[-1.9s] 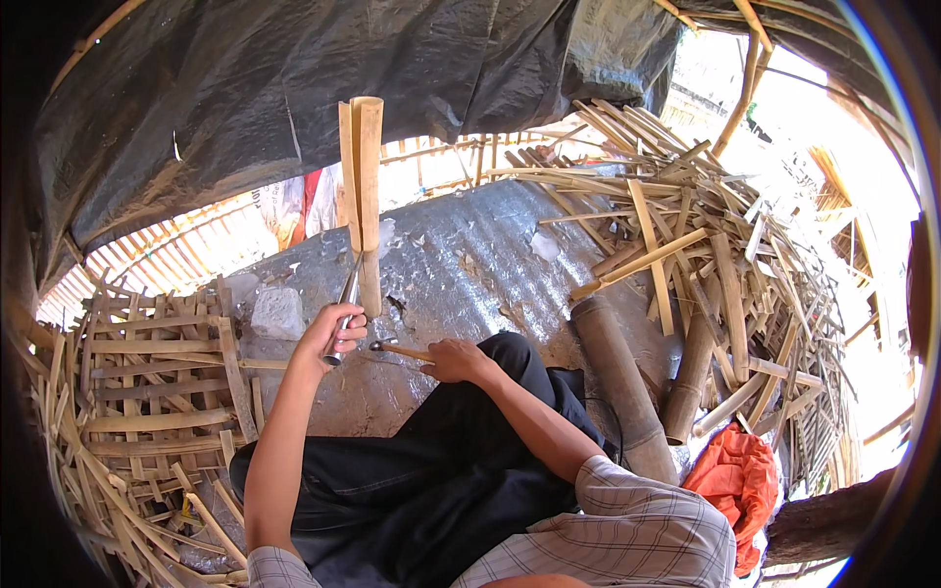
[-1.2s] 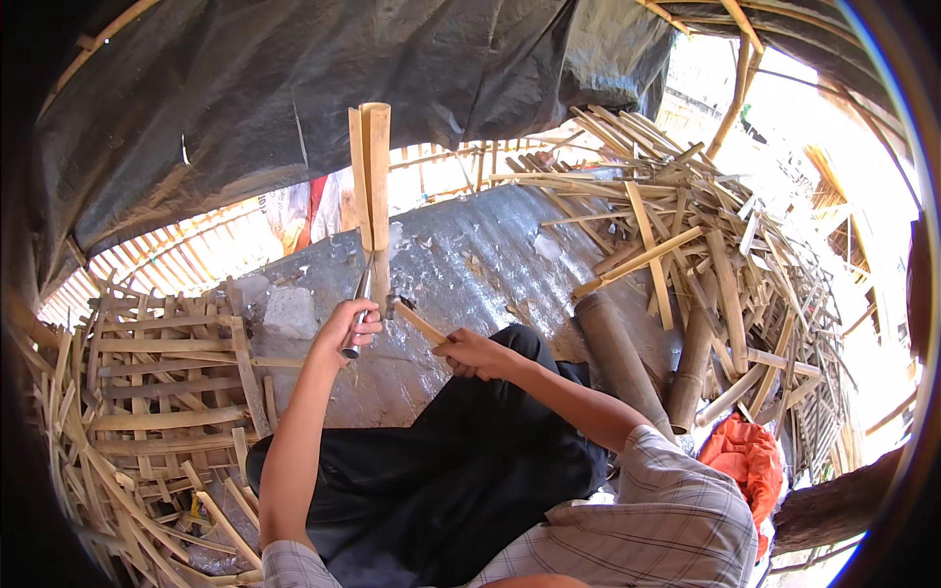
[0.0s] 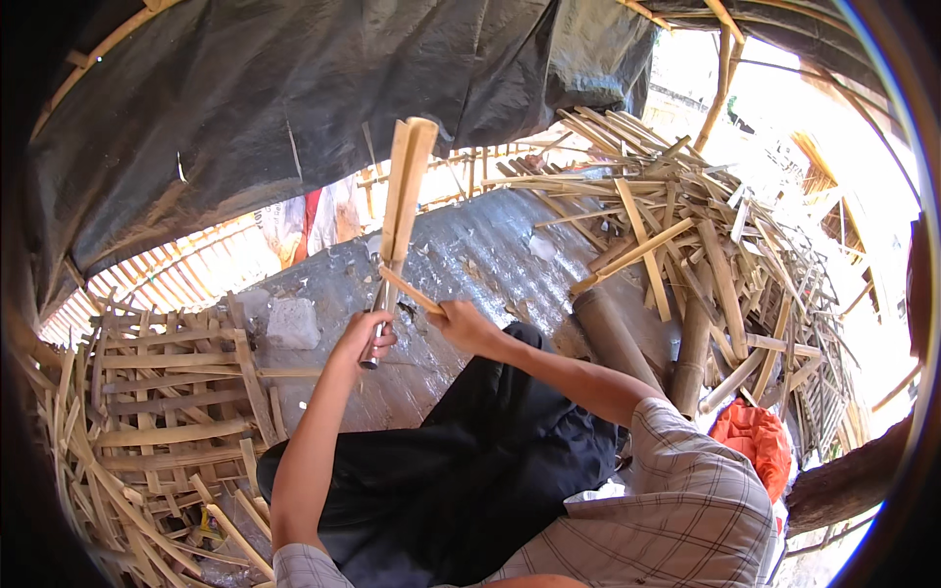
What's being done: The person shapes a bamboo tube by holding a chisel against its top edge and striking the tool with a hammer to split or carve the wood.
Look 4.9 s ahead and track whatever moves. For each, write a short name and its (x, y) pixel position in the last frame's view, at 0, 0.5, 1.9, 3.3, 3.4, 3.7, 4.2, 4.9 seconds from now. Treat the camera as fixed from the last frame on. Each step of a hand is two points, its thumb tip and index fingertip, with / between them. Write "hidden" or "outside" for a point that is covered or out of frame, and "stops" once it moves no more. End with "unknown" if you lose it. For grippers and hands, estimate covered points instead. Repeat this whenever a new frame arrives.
wooden-handled hammer: (413, 293) (412, 283) (401, 286) (412, 244) (412, 234) (400, 315) (419, 293) (417, 277)
bamboo tube section: (401, 218) (360, 217) (354, 219) (362, 220) (364, 218) (379, 222) (366, 222) (356, 216)
right hand: (427, 312)/(440, 315) (426, 311)/(437, 318) (422, 306)/(435, 307) (419, 288)/(434, 299) (417, 280)/(431, 291) (417, 340)/(429, 345) (423, 326)/(426, 335) (427, 313)/(439, 322)

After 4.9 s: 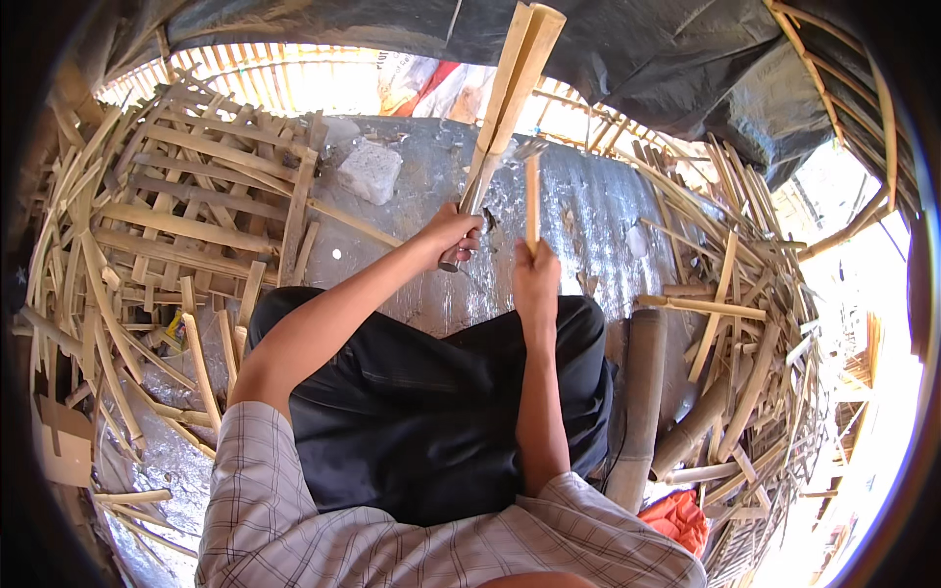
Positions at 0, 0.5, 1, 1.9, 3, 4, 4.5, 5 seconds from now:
wooden-handled hammer: (532, 198) (520, 212) (497, 213) (568, 200) (551, 205) (571, 192) (574, 187) (558, 183)
bamboo tube section: (506, 106) (506, 110) (520, 123) (533, 125) (522, 123) (525, 128) (535, 134) (525, 124)
left hand: (482, 226)/(474, 221) (485, 228)/(476, 225) (484, 234)/(476, 234) (490, 236)/(481, 232) (489, 235)/(480, 236) stops
right hand: (521, 238)/(525, 252) (513, 248)/(518, 260) (500, 250)/(507, 255) (537, 229)/(535, 234) (530, 236)/(530, 239) (539, 218)/(538, 228) (538, 221)/(535, 233) (534, 229)/(534, 241)

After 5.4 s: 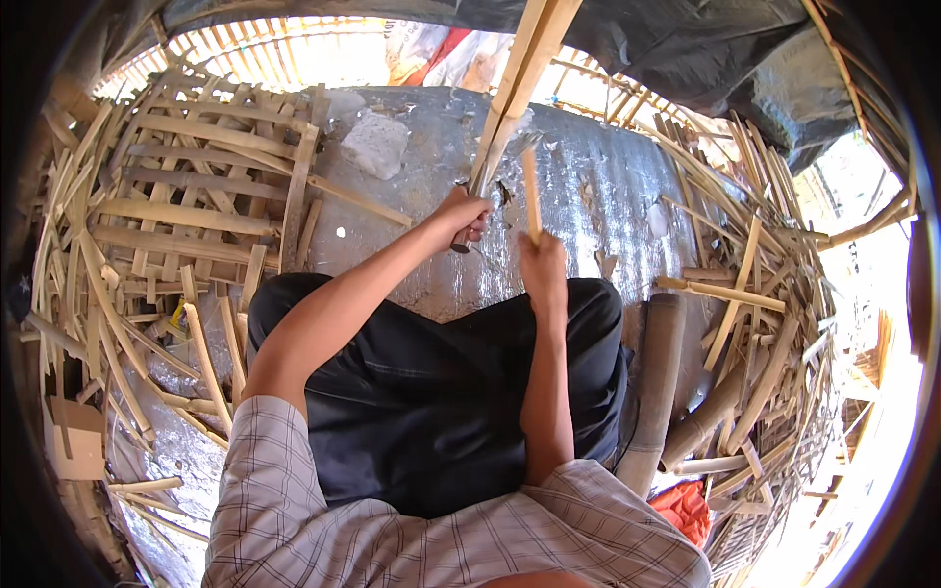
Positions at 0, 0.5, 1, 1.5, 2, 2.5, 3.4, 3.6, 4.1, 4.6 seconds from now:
metal chisel blade: (473, 196) (475, 205) (468, 211) (468, 206) (474, 212) (476, 216) (475, 235) (470, 249) (456, 276) (471, 278)
wooden-handled hammer: (531, 194) (504, 192) (510, 206) (499, 202) (503, 199) (527, 188) (508, 197) (500, 188) (516, 201) (469, 193)
bamboo tube section: (516, 85) (521, 94) (519, 100) (536, 73) (548, 98) (595, 126) (576, 233) stops
thin bamboo strip: hidden hidden hidden hidden hidden (583, 97) (570, 260) (570, 260) (483, 225) (504, 219)
left hand: (492, 207)/(483, 208) (490, 216)/(482, 217) (484, 223)/(476, 226) (485, 219)/(477, 224) (487, 225)/(480, 228) (489, 229)/(481, 230) (485, 248)/(482, 254) (479, 261)/(478, 266) (477, 288)/(459, 273) (495, 301)/(476, 278)
right hand: (521, 233)/(525, 242) (502, 233)/(508, 245) (505, 241)/(510, 249) (498, 238)/(502, 240) (498, 236)/(501, 244) (507, 228)/(505, 232) (502, 237)/(505, 244) (501, 235)/(503, 239) (519, 246)/(534, 236) (504, 234)/(503, 220)

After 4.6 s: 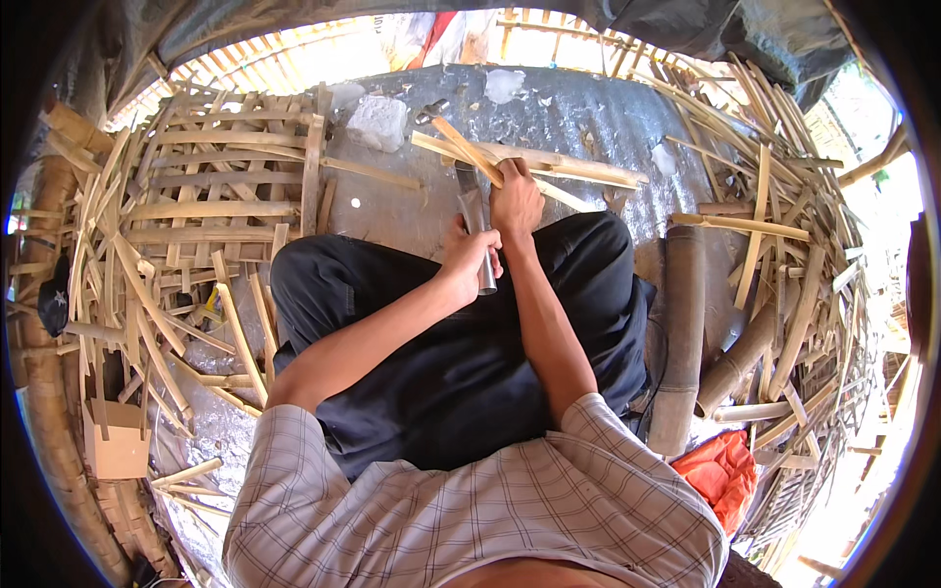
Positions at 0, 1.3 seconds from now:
metal chisel blade: (476, 223) (439, 254)
wooden-handled hammer: (466, 148) (175, 189)
thin bamboo strip: (507, 172) (437, 63)
left hand: (502, 242)/(482, 224) (458, 202)/(457, 211)
right hand: (505, 182)/(502, 169) (333, 151)/(320, 127)

